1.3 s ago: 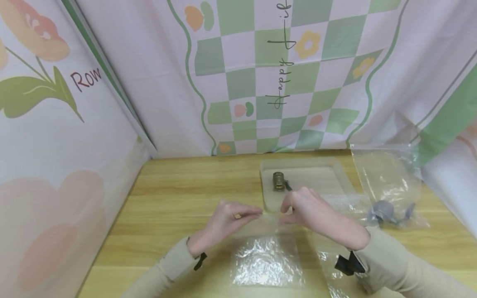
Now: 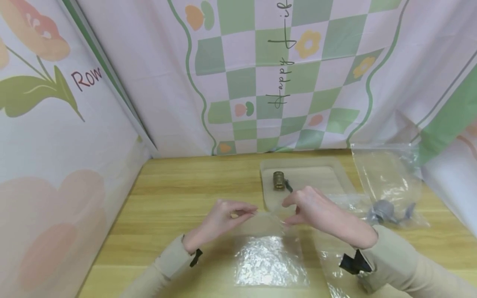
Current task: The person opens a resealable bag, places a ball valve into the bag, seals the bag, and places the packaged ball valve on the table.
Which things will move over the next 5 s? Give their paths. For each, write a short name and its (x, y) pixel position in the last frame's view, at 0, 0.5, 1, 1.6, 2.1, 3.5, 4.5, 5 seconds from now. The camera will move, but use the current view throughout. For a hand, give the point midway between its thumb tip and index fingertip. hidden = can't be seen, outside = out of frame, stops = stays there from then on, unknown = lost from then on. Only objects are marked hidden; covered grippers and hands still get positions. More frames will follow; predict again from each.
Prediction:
left hand: (265, 213) (274, 216) (277, 218) (278, 220) (277, 224) (268, 218) (265, 220) (261, 218)

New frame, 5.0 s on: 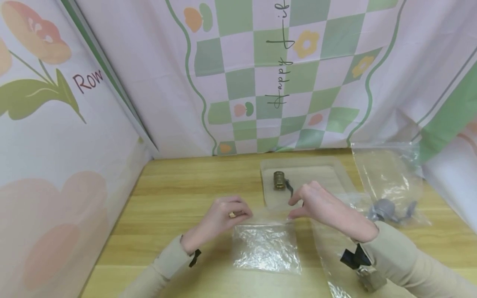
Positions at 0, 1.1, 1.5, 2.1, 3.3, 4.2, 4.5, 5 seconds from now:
right hand: (297, 212) (299, 209) (298, 212) (295, 215) (300, 180) stops

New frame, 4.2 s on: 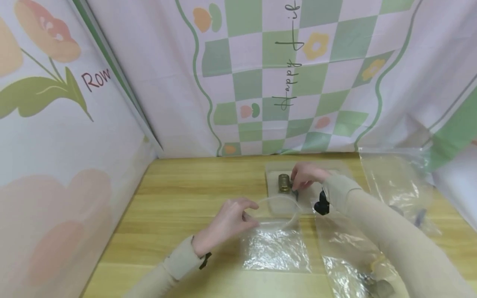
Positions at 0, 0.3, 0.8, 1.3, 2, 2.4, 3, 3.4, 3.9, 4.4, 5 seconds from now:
clear resealable plastic bag: (275, 237) (275, 236) (275, 237) (274, 236) (273, 237) (273, 237) (274, 239) (274, 240) (276, 241) (276, 242) (275, 248)
brass ball valve with dark lever: (285, 183) (284, 183) (284, 183) (282, 183) (285, 165) (282, 160) (275, 182) (273, 201) (271, 214) (270, 219) (269, 233)
right hand: (302, 185) (303, 187) (305, 187) (300, 188) (302, 166) (300, 160) (292, 181) (290, 198) (288, 211) (286, 215) (281, 229)

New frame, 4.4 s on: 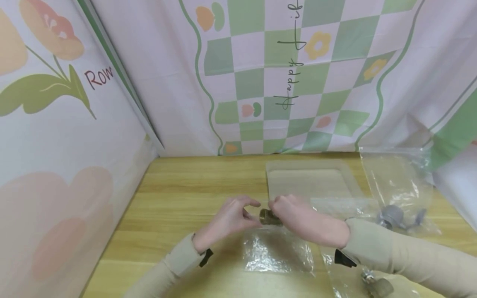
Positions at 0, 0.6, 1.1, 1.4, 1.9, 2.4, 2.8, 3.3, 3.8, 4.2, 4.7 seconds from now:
brass ball valve with dark lever: (271, 217) (270, 230) (272, 235) (275, 235) (276, 234) (275, 232) (276, 233) (275, 236) stops
left hand: (271, 216) (271, 216) (274, 218) (274, 218) (275, 219) (267, 212) (261, 214) (261, 211) (266, 213) (272, 214) (272, 212)
right hand: (287, 213) (282, 228) (286, 229) (289, 226) (315, 231) (320, 219) (320, 216) (319, 213) (314, 215) (308, 215) (304, 214)

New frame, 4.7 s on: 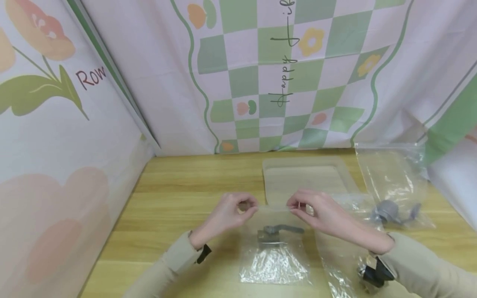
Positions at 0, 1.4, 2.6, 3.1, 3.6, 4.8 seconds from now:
clear resealable plastic bag: (274, 244) (274, 246) (274, 243) (274, 243) (273, 242) (251, 232)
brass ball valve with dark lever: (271, 235) (271, 235) (269, 235) (269, 235) (268, 236) (248, 233)
left hand: (268, 209) (279, 214) (259, 208) (255, 206) (252, 205) (230, 192)
right hand: (299, 211) (286, 214) (304, 209) (309, 209) (311, 211) (282, 227)

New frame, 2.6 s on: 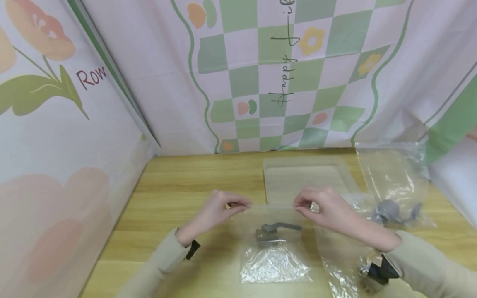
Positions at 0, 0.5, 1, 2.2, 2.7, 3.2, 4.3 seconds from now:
clear resealable plastic bag: (274, 243) (274, 243) (273, 242) (251, 232) (243, 219) (235, 208) (229, 199)
brass ball valve with dark lever: (269, 234) (269, 235) (268, 235) (248, 233) (241, 225) (233, 208) (227, 196)
left hand: (259, 207) (256, 206) (252, 205) (230, 191) (222, 181) (219, 173) (219, 165)
right hand: (304, 208) (310, 208) (311, 210) (282, 227) (280, 233) (274, 230) (265, 222)

